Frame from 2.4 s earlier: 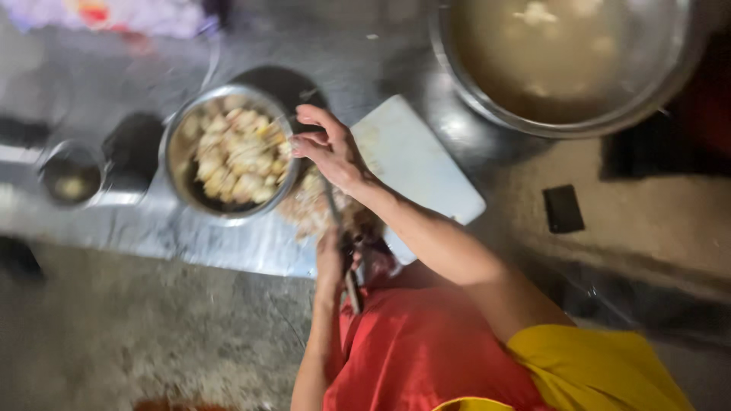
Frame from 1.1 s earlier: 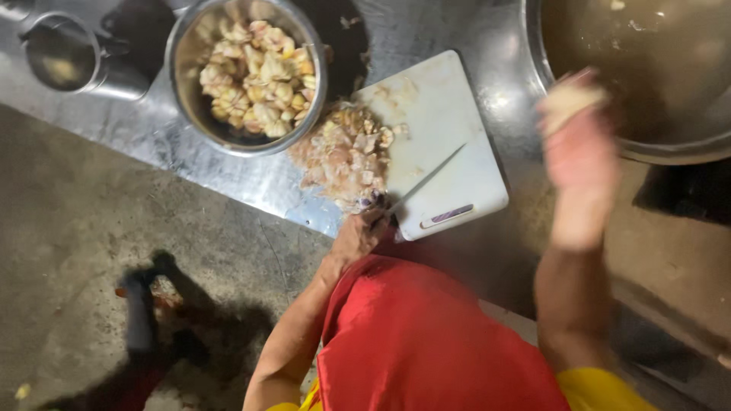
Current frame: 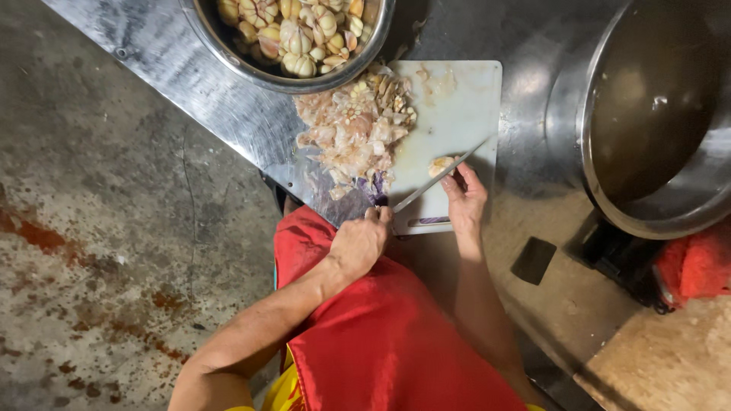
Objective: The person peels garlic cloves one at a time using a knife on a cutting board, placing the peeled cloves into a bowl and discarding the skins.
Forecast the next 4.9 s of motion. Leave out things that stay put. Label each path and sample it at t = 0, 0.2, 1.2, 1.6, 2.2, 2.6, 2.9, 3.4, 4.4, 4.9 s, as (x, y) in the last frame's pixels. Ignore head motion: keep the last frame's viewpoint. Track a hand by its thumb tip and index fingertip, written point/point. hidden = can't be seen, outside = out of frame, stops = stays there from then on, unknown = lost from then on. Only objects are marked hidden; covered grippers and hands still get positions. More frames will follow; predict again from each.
long kitchen knife: (423, 188) (426, 183) (451, 158) (414, 172) (442, 186) (491, 228) (483, 209) (489, 216) (455, 211) (492, 217)
garlic bulb: (441, 167) (441, 165) (445, 160) (448, 164) (453, 188) (455, 201) (458, 200) (451, 205) (468, 215) (472, 204)
left hand: (378, 226)/(381, 216) (382, 219)/(383, 211) (419, 179)/(418, 171) (371, 201)/(371, 191) (411, 224)/(420, 189) (462, 258)/(461, 200) (453, 238)/(454, 202) (461, 246)/(459, 202) (451, 223)/(453, 191) (466, 245)/(470, 206)
right hand: (442, 177)/(453, 158) (443, 175)/(453, 157) (445, 171)/(453, 157) (446, 172)/(457, 158) (452, 203)/(461, 175) (455, 204)/(457, 187) (452, 213)/(456, 194) (462, 216)/(467, 191) (467, 219)/(477, 194) (473, 222)/(487, 199)

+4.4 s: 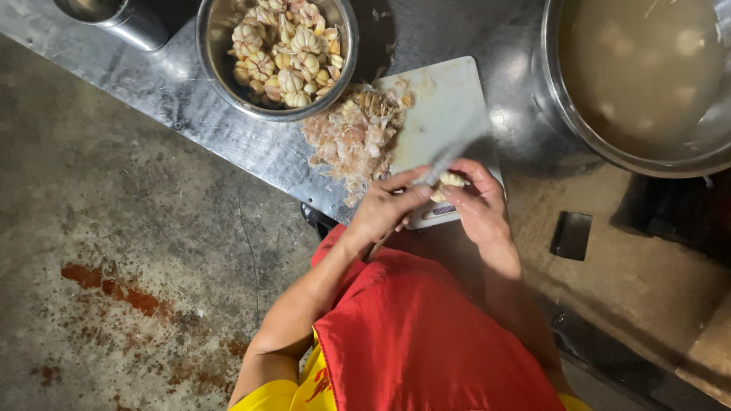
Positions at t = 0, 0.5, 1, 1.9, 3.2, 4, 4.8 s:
long kitchen knife: (429, 180) (459, 175) (458, 182) (455, 173) (461, 181) (457, 177) (437, 172)
left hand: (425, 189)/(427, 165) (441, 205)/(439, 170) (434, 207)/(431, 175) (437, 202)/(435, 173) (438, 214)/(436, 176) (438, 211)/(437, 176) (428, 195)/(428, 167)

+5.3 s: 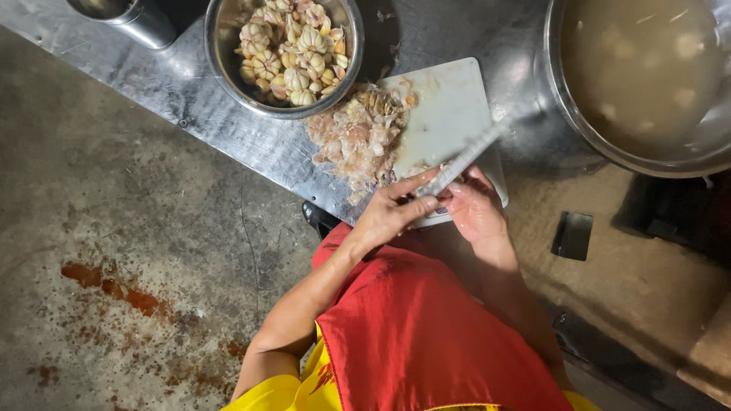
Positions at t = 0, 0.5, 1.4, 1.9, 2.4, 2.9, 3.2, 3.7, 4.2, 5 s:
long kitchen knife: (445, 176) (436, 177) (383, 162) (409, 192) (386, 158) (423, 182) (427, 179) (429, 177) (430, 173) (444, 158)
garlic bulb: hidden hidden hidden (643, 114) (458, 164) (443, 166) stops
left hand: (433, 200)/(434, 170) (425, 193)/(432, 172) (376, 185)/(389, 185) (400, 211)/(407, 200) (385, 188)/(388, 184) (397, 211)/(391, 208) (391, 213)/(391, 207) (389, 212)/(392, 204) (388, 207)/(388, 203) (416, 184)/(418, 169)
right hand: (457, 184)/(451, 163) (454, 187)/(450, 168) (578, 105)/(582, 87) (626, 117)/(646, 104) (461, 178)/(468, 152) (441, 175)/(449, 160) stops

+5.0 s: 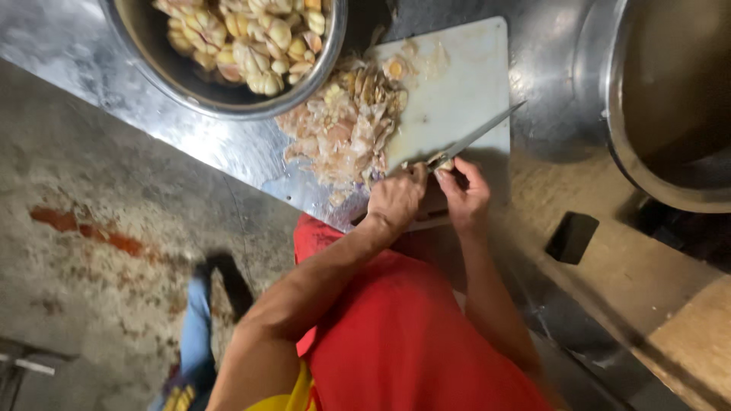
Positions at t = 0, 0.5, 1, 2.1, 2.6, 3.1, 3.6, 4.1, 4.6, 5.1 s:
long kitchen knife: (448, 154) hidden hidden (391, 244) (493, 233) (442, 193) (493, 223) (502, 236) (443, 201) (504, 230)
garlic bulb: (441, 163) (441, 185) (424, 201) (454, 175) (462, 204) (476, 210) (481, 208) (477, 208) (470, 220) (467, 207)
left hand: (412, 188)/(414, 167) (347, 234)/(345, 216) (426, 252)/(408, 203) (405, 200)/(416, 205) (473, 269)/(463, 216) (439, 221)/(437, 190) (466, 254)/(466, 213) (476, 274)/(470, 221) (433, 216)/(447, 194) (472, 268)/(462, 209)
right hand: (441, 175)/(448, 160) (445, 196)/(450, 171) (431, 224)/(417, 195) (459, 188)/(453, 168) (474, 218)/(478, 189) (487, 220)/(491, 191) (475, 223)/(478, 199) (482, 220)/(493, 198) (477, 229)/(474, 197) (477, 215)/(480, 193)

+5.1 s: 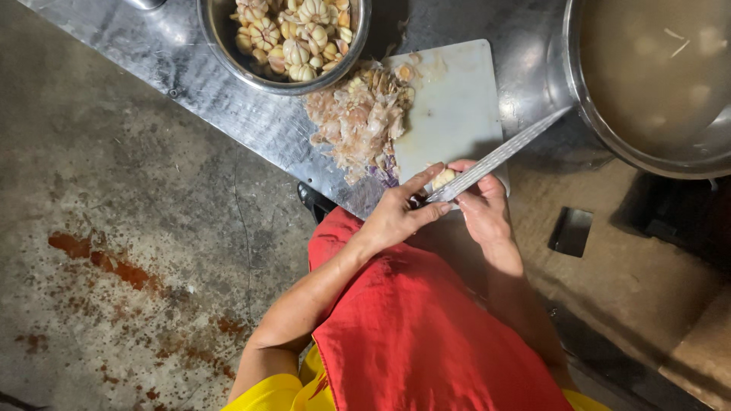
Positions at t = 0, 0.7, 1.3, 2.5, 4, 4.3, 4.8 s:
long kitchen knife: (471, 177) (463, 176) (459, 171) (422, 163) (449, 163) (423, 163) (377, 169)
garlic bulb: (444, 179) (448, 179) (445, 174) (453, 175) (457, 171) (447, 167) (446, 161)
left hand: (446, 207)/(438, 165) (440, 206)/(439, 177) (436, 200)/(430, 169) (418, 176)/(421, 162) (435, 193)/(428, 160) (410, 176)/(423, 166) (380, 154)/(392, 151)
right hand: (452, 187)/(454, 167) (450, 189)/(449, 171) (449, 183)/(454, 165) (454, 182)/(460, 163) (441, 172)/(457, 157) (443, 176)/(451, 155) (458, 163)/(450, 144)

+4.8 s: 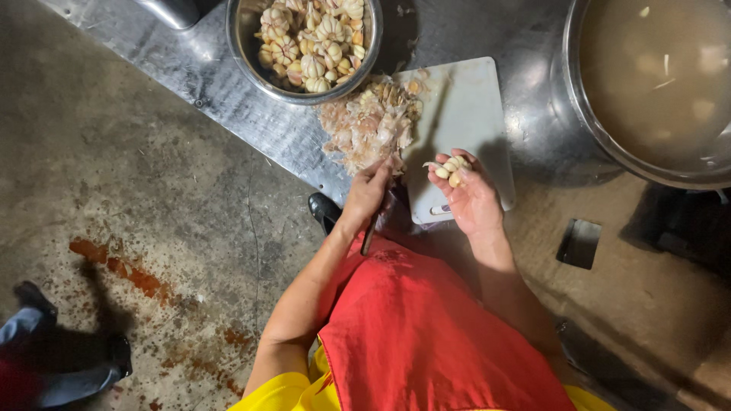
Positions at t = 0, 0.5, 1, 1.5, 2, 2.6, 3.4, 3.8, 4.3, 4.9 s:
long kitchen knife: (386, 177) (393, 178) (390, 165) (481, 178) (428, 163) (461, 182) (468, 168) (432, 162) (454, 172) (461, 179)
garlic bulb: (451, 169) (381, 75) (448, 135) (462, 174) (460, 184) (454, 180) (447, 176) (449, 172) hidden hidden
left hand: (389, 163)/(400, 161) (393, 180)/(397, 165) (387, 174)/(389, 152) (454, 212)/(454, 166) (421, 179)/(433, 165) (436, 207)/(443, 179) (447, 208)/(444, 168) (413, 179)/(433, 181) (429, 196)/(429, 168) (437, 205)/(441, 179)
right hand: (463, 171)/(456, 153) (389, 89)/(386, 47) (453, 142)/(444, 122) (468, 188)/(463, 164) (470, 196)/(460, 172) (455, 197)/(439, 177) (455, 194)/(462, 164) (454, 187)/(460, 157) (455, 186)/(454, 163) (451, 194)/(447, 172)

